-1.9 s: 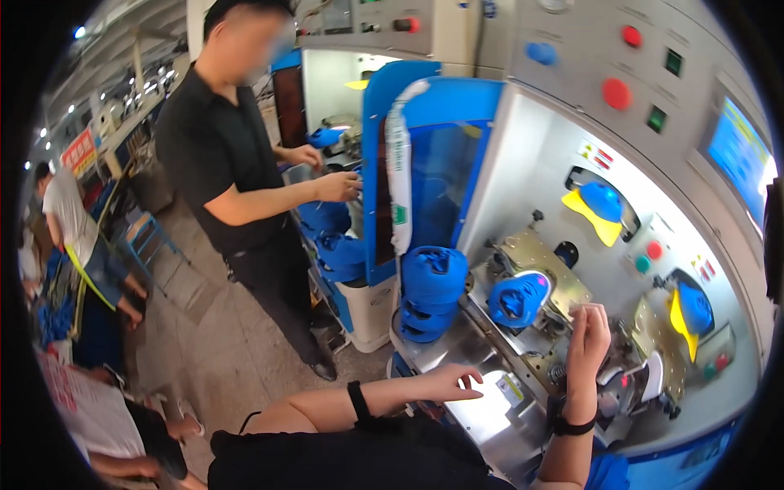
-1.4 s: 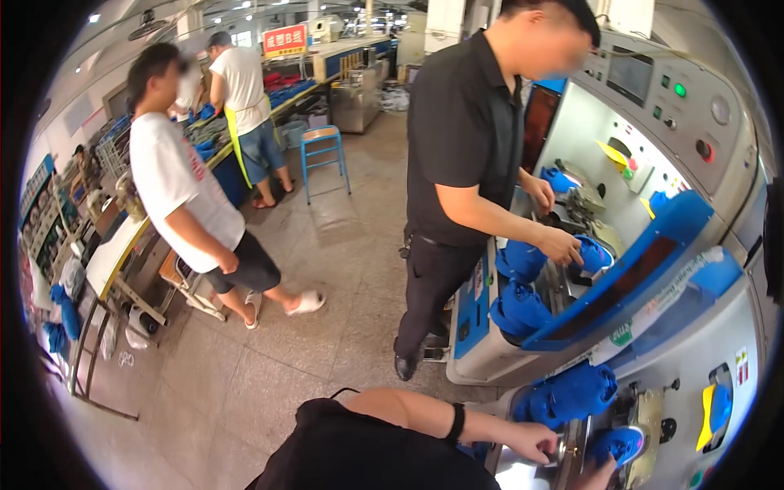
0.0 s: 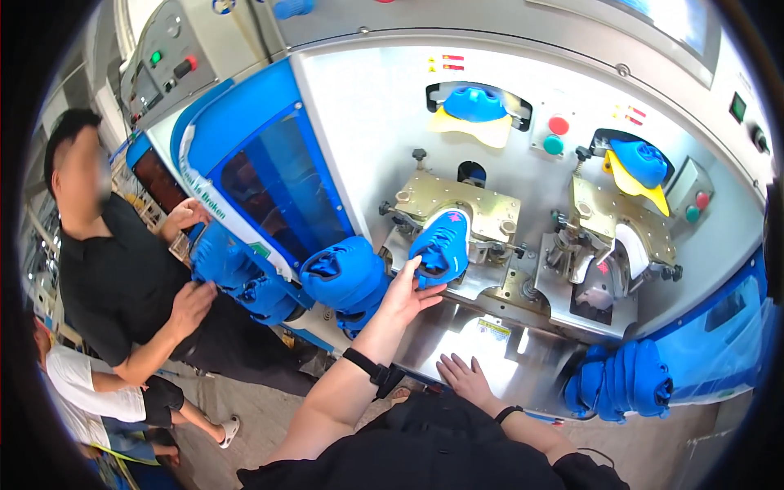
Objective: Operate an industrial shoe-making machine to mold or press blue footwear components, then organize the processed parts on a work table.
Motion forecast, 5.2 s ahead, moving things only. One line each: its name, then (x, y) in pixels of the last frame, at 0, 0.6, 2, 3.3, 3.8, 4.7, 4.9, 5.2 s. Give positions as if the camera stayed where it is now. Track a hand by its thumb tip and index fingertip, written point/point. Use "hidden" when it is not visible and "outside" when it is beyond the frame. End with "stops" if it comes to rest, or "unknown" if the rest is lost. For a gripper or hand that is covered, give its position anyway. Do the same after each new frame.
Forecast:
blue laced shoe upper: (441, 247) (441, 249) (444, 248) (438, 252) (437, 249) (441, 248) (451, 256) (529, 305)
left hand: (418, 259)/(428, 263) (418, 268)/(428, 274) (432, 255)/(444, 268) (414, 260)/(427, 272) (412, 257)/(426, 273) (420, 263)/(431, 268) (440, 299)/(442, 274) (488, 361)/(506, 328)

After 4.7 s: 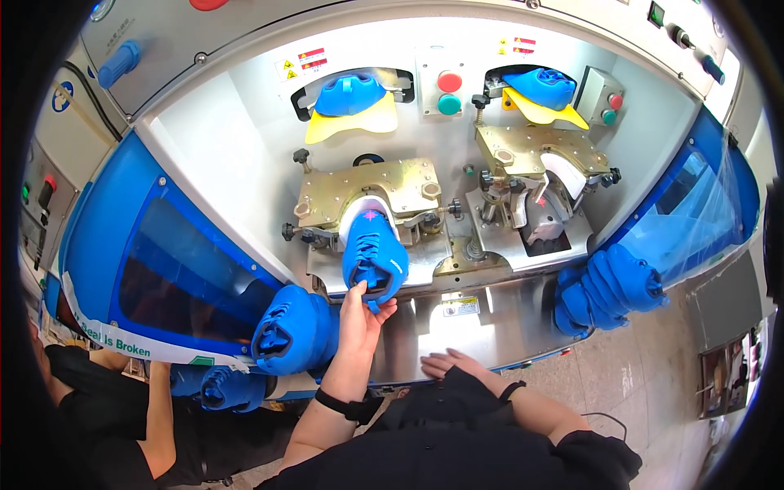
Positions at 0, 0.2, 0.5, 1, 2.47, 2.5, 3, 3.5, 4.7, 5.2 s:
blue laced shoe upper: (374, 255) (389, 260) (489, 272) (657, 267) hidden hidden (644, 262) stops
blue laced shoe upper: (540, 87) (540, 87) (540, 87) (540, 87) (538, 94) (536, 96) (553, 244) (546, 224) (552, 214) (528, 211)
left hand: (361, 281)/(373, 280) (401, 310)/(388, 282) (480, 344)/(479, 304) (540, 347)/(545, 336) (493, 331)/(489, 326) (491, 331)/(488, 326) (539, 280)/(545, 287) (537, 250)/(544, 258) (536, 255)/(539, 263) (503, 239)/(509, 254)
right hand: (439, 385)/(423, 368) (466, 356)/(462, 341) (481, 355)/(497, 332) (665, 289)/(683, 285) (547, 93)/(557, 93) (547, 96)/(558, 96) (558, 282)/(565, 280) (545, 240)/(545, 223) (547, 241)/(548, 228) (507, 228)/(508, 217)

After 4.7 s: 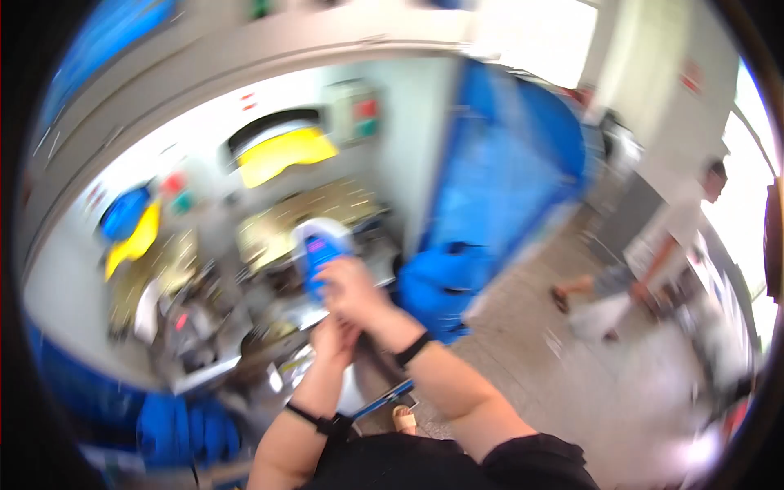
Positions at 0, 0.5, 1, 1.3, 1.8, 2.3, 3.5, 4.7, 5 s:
blue laced shoe upper: (323, 261) (303, 264) (299, 262) (304, 266) (314, 270) (324, 281) stops
blue laced shoe upper: (125, 213) (125, 213) (125, 213) (125, 213) (125, 213) (125, 213) (192, 363) (188, 351) (185, 350)
left hand: (332, 304)/(343, 307) (297, 299)/(317, 308) (289, 296)/(306, 299) (296, 301)/(311, 303) (264, 346)/(272, 347) (241, 379)/(250, 379) (199, 398)/(212, 386) (193, 379)/(205, 366) (189, 378)/(201, 364)
right hand: (326, 291)/(321, 278) (290, 291)/(290, 279) (285, 285)/(286, 272) (286, 296)/(286, 266) (297, 296)/(300, 264) (205, 316)/(181, 303) (207, 409)/(206, 399) (180, 381)/(173, 366) (179, 381)/(173, 365)

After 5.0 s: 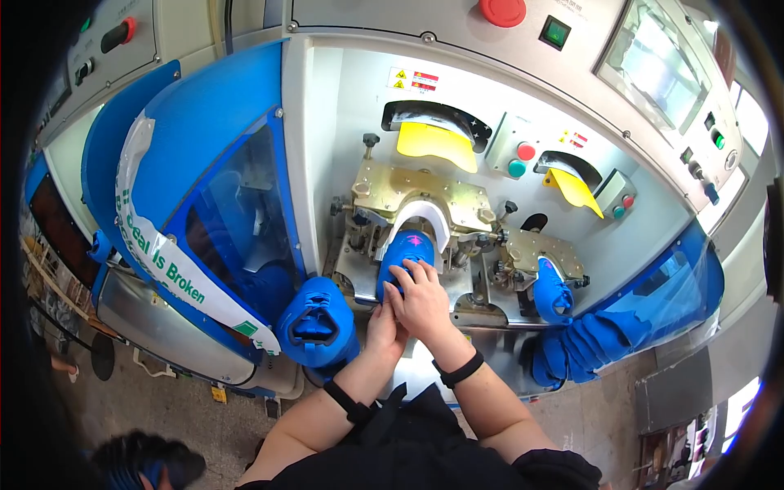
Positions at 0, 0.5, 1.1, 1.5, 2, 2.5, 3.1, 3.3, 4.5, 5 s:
blue laced shoe upper: (405, 263) (406, 268) (403, 269) (407, 273) (407, 273) (407, 273) (407, 273) (407, 273) (387, 261) (400, 270)
left hand: (385, 287)/(399, 283) (379, 292)/(392, 287) (372, 298)/(383, 295) (395, 359)/(400, 356) (381, 365)/(379, 368) (405, 363)/(394, 341) (415, 348)/(390, 329) (412, 307)/(382, 291) (394, 303)/(378, 287) (407, 303)/(388, 291)
right hand: (392, 285)/(396, 268) (391, 292)/(400, 263) (386, 299)/(397, 264) (396, 319)/(406, 280) (445, 382)/(443, 366) (461, 390)/(464, 369) (456, 386)/(454, 369) stops

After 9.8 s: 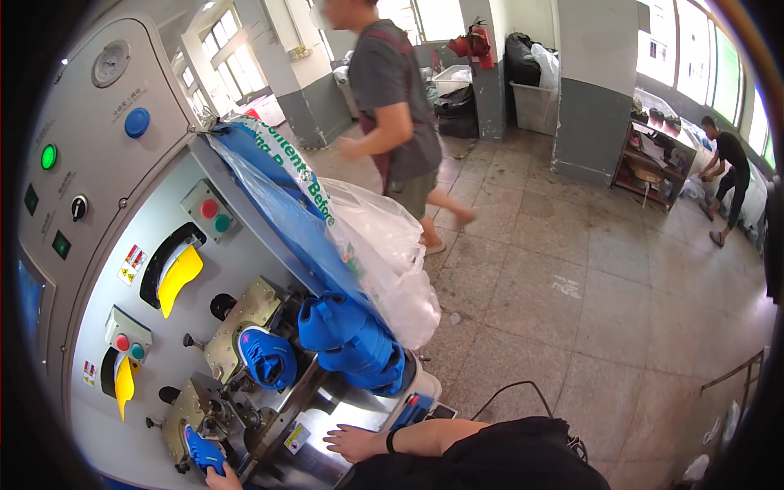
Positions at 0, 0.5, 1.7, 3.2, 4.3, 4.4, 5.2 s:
blue laced shoe upper: (267, 359) (267, 359) (267, 359) (267, 359) (312, 441) (317, 438) (283, 307)
blue laced shoe upper: (203, 451) (205, 451) (208, 451) (204, 459) (301, 441) (306, 438) (228, 346)
left hand: (225, 459)/(218, 469) (226, 460)/(218, 470) (235, 463)/(226, 470) (233, 477)/(222, 477) (334, 461)/(323, 459) (338, 458)/(327, 455) (280, 400)/(237, 382)
right hand: (344, 455)/(329, 447) (347, 461)/(330, 448) (366, 477)/(332, 467) outside/(321, 484) (351, 426)/(348, 412) (353, 418)/(353, 400) (420, 344)/(407, 354)

